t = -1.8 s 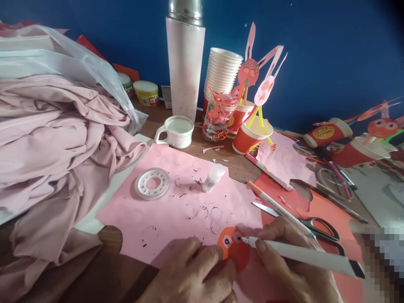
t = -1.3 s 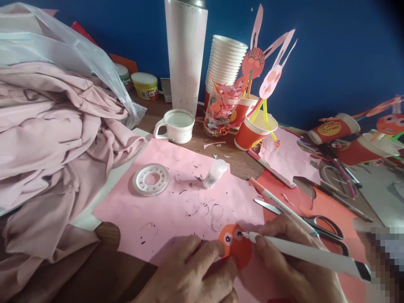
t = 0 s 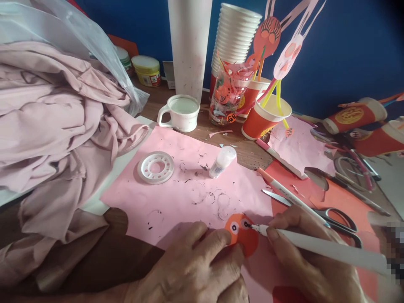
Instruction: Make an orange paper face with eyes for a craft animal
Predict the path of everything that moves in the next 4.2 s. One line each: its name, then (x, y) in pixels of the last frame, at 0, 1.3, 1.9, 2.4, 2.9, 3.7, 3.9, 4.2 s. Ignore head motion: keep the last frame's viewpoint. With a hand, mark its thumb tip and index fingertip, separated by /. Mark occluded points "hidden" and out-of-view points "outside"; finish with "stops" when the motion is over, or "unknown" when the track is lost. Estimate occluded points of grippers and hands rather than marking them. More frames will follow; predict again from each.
white marker: (322, 247) (354, 231) (353, 217) (355, 209) (348, 206) (345, 215) (369, 254) outside
right hand: (271, 225)/(274, 241) (324, 212)/(318, 205) (334, 197)/(329, 177) (340, 192)/(331, 175) (332, 185)/(322, 177) (321, 191)/(314, 186) (327, 222)/(320, 209) (308, 271)/(291, 281)

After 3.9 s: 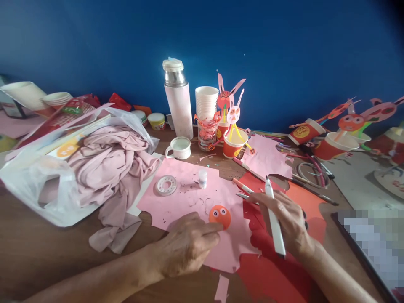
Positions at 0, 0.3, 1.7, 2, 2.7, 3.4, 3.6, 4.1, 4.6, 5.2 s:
white marker: (274, 219) (256, 247) (244, 244) (244, 240) (242, 231) (263, 225) (269, 220) (265, 217) (271, 215) (256, 207)
small pink paper scrap: (222, 288) (222, 288) (217, 290) hidden hidden hidden (230, 177) stops
left hand: (208, 239)/(213, 249) (208, 238)/(217, 242) outside/(226, 298) outside (256, 144)/(246, 144) (199, 215)/(215, 211) (196, 226)/(213, 228) (208, 244)/(221, 243) (231, 249)/(229, 232) unknown
right hand: (261, 207)/(250, 198) (242, 229)/(234, 235) (236, 239)/(232, 240) (238, 237)/(230, 235) (238, 232)/(231, 227) (251, 218)/(245, 220) (255, 211)/(249, 211) (251, 209)/(245, 205) (256, 206)/(241, 204) (239, 200)/(239, 208)

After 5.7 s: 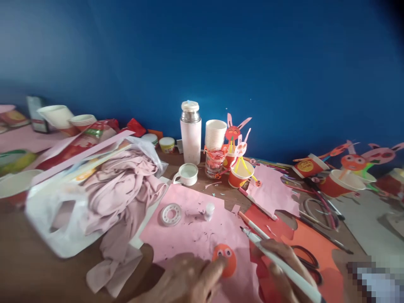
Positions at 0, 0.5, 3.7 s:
white marker: (282, 265) outside (254, 223)
black marker cap: hidden (210, 261) (244, 201)
left hand: (217, 273)/(224, 257) (220, 258)/(228, 266) outside
right hand: (269, 262)/(259, 252) (261, 297)/(260, 301) (322, 224)/(314, 226)

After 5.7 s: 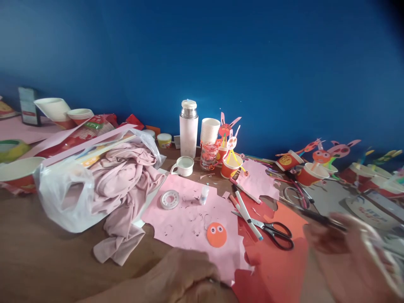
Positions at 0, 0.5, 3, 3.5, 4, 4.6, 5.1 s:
black pen: (319, 218) (251, 237) hidden hidden (240, 230) stops
left hand: (210, 284)/(211, 294) (191, 224)/(197, 217) (220, 259)/(222, 246) stops
right hand: (313, 240)/(296, 216) (248, 226)/(237, 220) unknown

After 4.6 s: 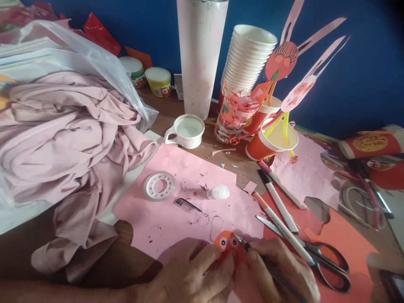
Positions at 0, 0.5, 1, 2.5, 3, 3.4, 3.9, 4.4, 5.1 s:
black pen: (271, 269) (274, 271) hidden (274, 274) (286, 277) (280, 274) (279, 274) (292, 278) (282, 276)
left hand: outside/(235, 272) (230, 300)/(235, 272) outside/(231, 277) (230, 300)/(231, 275) outside/(230, 284) outside/(230, 282) outside/(233, 278) stops

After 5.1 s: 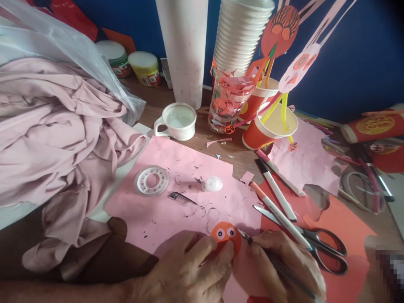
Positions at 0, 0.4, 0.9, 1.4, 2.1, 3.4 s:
black pen: (279, 264) (280, 264) (278, 265) (284, 267) (280, 266) (258, 268)
left hand: (228, 300)/(232, 266) (226, 297)/(231, 267) outside/(231, 266) (229, 302)/(232, 263) (229, 300)/(232, 265) (222, 299)/(225, 277)
right hand: (255, 244)/(256, 251) (255, 244)/(256, 251) (252, 245)/(255, 252) (261, 246)/(261, 254) (257, 245)/(257, 252) (263, 298)/(257, 294)

